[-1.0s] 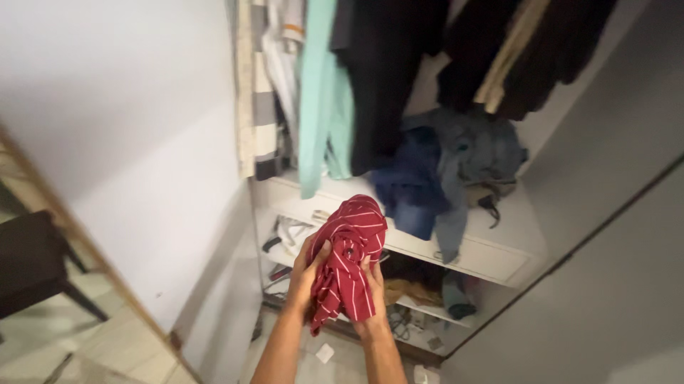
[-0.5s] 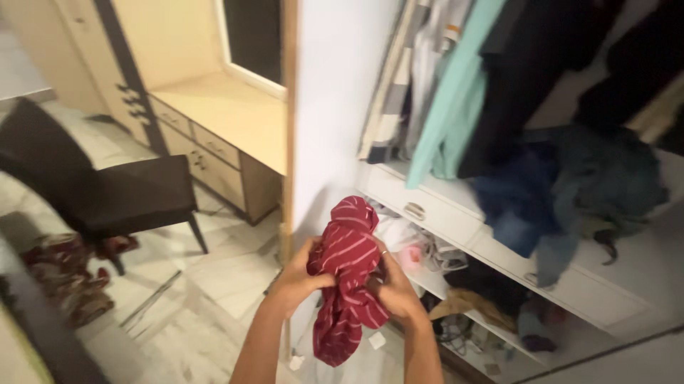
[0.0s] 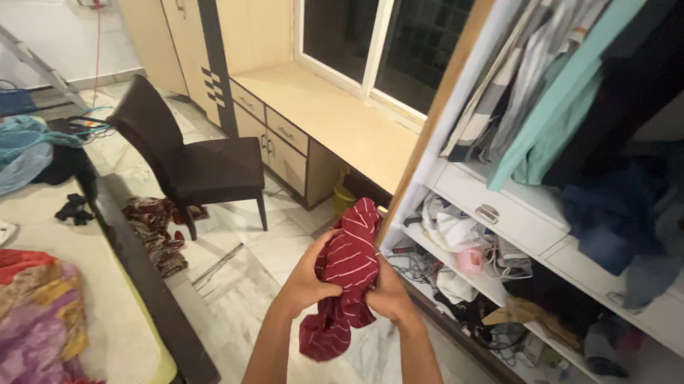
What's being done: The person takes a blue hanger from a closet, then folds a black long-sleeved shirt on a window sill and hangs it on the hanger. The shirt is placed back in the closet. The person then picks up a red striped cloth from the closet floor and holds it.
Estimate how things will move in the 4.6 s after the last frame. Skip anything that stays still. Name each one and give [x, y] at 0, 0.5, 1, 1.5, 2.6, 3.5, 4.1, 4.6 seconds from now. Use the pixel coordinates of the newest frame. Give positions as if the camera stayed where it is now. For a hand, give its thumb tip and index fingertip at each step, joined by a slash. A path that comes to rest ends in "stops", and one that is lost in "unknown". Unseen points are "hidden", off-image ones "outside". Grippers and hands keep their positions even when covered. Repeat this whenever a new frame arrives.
red striped cloth: [344, 275] [313, 255] [307, 203] [303, 173] [289, 99] [354, 64] [360, 63] [349, 69]
left hand: [340, 294]/[338, 232] [306, 268]/[298, 217] [292, 208]/[289, 169] [303, 160]/[290, 144] [289, 91]/[285, 83] [357, 56]/[356, 50] [363, 57]/[363, 50] [352, 63]/[351, 56]
right hand: [357, 288]/[358, 248] [337, 272]/[331, 224] [326, 215]/[320, 178] [316, 183]/[316, 156] [300, 93]/[309, 93] [366, 61]/[372, 61] [369, 59]/[375, 64] [356, 67]/[359, 70]

